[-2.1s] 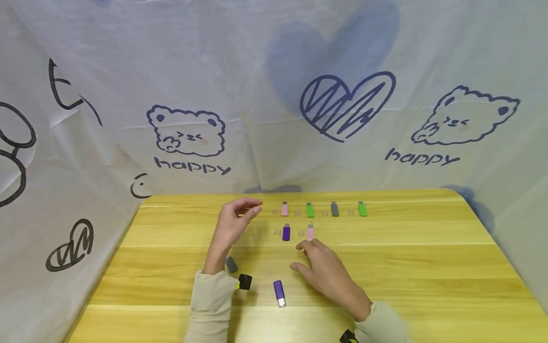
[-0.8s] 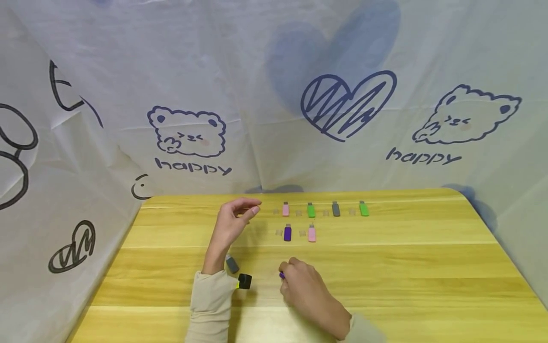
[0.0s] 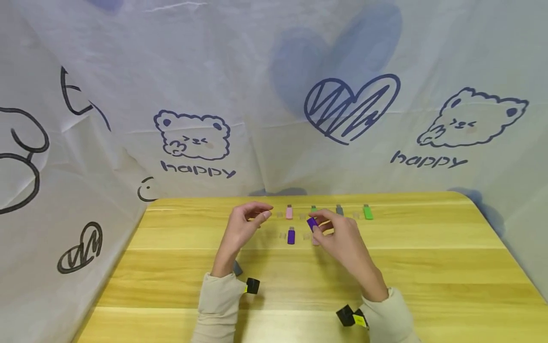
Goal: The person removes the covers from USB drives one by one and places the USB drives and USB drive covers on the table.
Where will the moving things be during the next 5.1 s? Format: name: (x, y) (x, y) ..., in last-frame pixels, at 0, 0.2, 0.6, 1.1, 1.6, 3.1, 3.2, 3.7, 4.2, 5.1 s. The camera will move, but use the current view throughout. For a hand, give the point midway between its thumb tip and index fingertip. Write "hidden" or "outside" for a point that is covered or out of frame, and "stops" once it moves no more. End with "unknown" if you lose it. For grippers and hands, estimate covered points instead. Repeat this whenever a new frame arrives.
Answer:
purple USB drive: (313, 224) (318, 218) (321, 215) (311, 219) (306, 221) (297, 226) (297, 226) (298, 228) (301, 229) (303, 231)
clear USB drive cover: hidden hidden (318, 228) (299, 223) (294, 221) (293, 222) (293, 222) (294, 223) (297, 224) (282, 215)
left hand: (269, 209) (272, 210) (286, 214) (294, 217) (293, 216) (291, 214) (291, 215) (292, 216) (295, 218) (278, 211)
right hand: (308, 220) (313, 215) (315, 211) (309, 214) (305, 217) (295, 224) (295, 225) (296, 226) (299, 228) (300, 231)

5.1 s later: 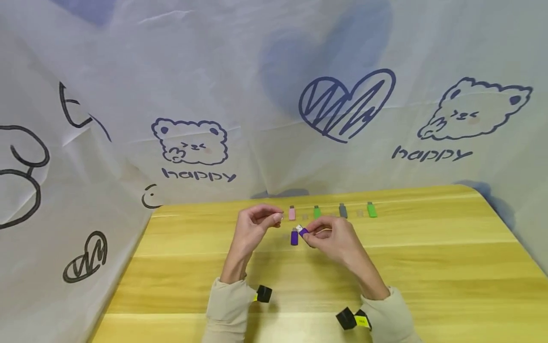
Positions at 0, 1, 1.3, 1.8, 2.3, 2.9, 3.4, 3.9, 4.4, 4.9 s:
purple USB drive: (304, 232) (350, 221) (348, 230) (347, 235) stops
clear USB drive cover: (282, 216) (284, 217) (282, 218) (283, 219) (295, 224) (331, 229) (337, 237) stops
left hand: (278, 212) (280, 213) (279, 214) (280, 216) (292, 221) (328, 224) (335, 231) (333, 227) (297, 203) (255, 195)
right hand: (301, 232) (346, 215) (343, 223) (342, 228) (344, 228) (387, 216) (403, 219) (402, 219) (397, 217) (384, 209)

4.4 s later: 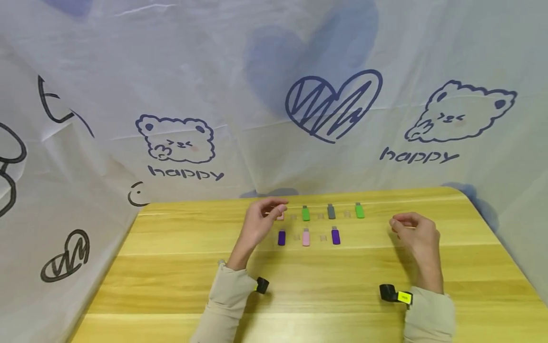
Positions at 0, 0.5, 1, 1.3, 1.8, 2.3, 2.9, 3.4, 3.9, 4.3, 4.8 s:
gray USB drive: (225, 270) (225, 270) (225, 270) (225, 270) (225, 270) (230, 263) (235, 256) (273, 229) (294, 227) stops
clear USB drive cover: (221, 262) (221, 262) (221, 262) (221, 262) (221, 262) (226, 259) (233, 255) (269, 226) (290, 220) (290, 217) (286, 218)
left hand: (284, 203) (242, 195) (220, 201) (209, 206) (190, 213) (186, 213) (206, 205) (244, 202) (270, 209) (280, 213) (283, 213)
right hand: (384, 218) (371, 210) (301, 214) (253, 233) (225, 251) (224, 262) (234, 254) (268, 227) (290, 219) stops

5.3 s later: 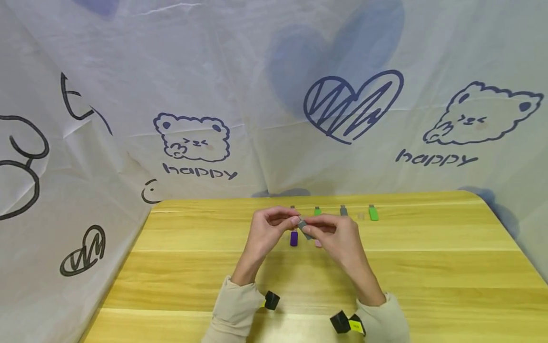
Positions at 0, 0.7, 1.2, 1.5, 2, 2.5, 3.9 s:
gray USB drive: (306, 230) (304, 230) (308, 228) (344, 218) (380, 224) (380, 236) (382, 240)
clear USB drive cover: (301, 221) (299, 221) (279, 209) (277, 209) (281, 213) (287, 217) (368, 235)
left hand: (296, 214) (295, 214) (275, 206) (274, 206) (278, 209) (284, 214) (362, 228)
right hand: (301, 222) (300, 224) (306, 222) (339, 211) (376, 216) (373, 228) (424, 226)

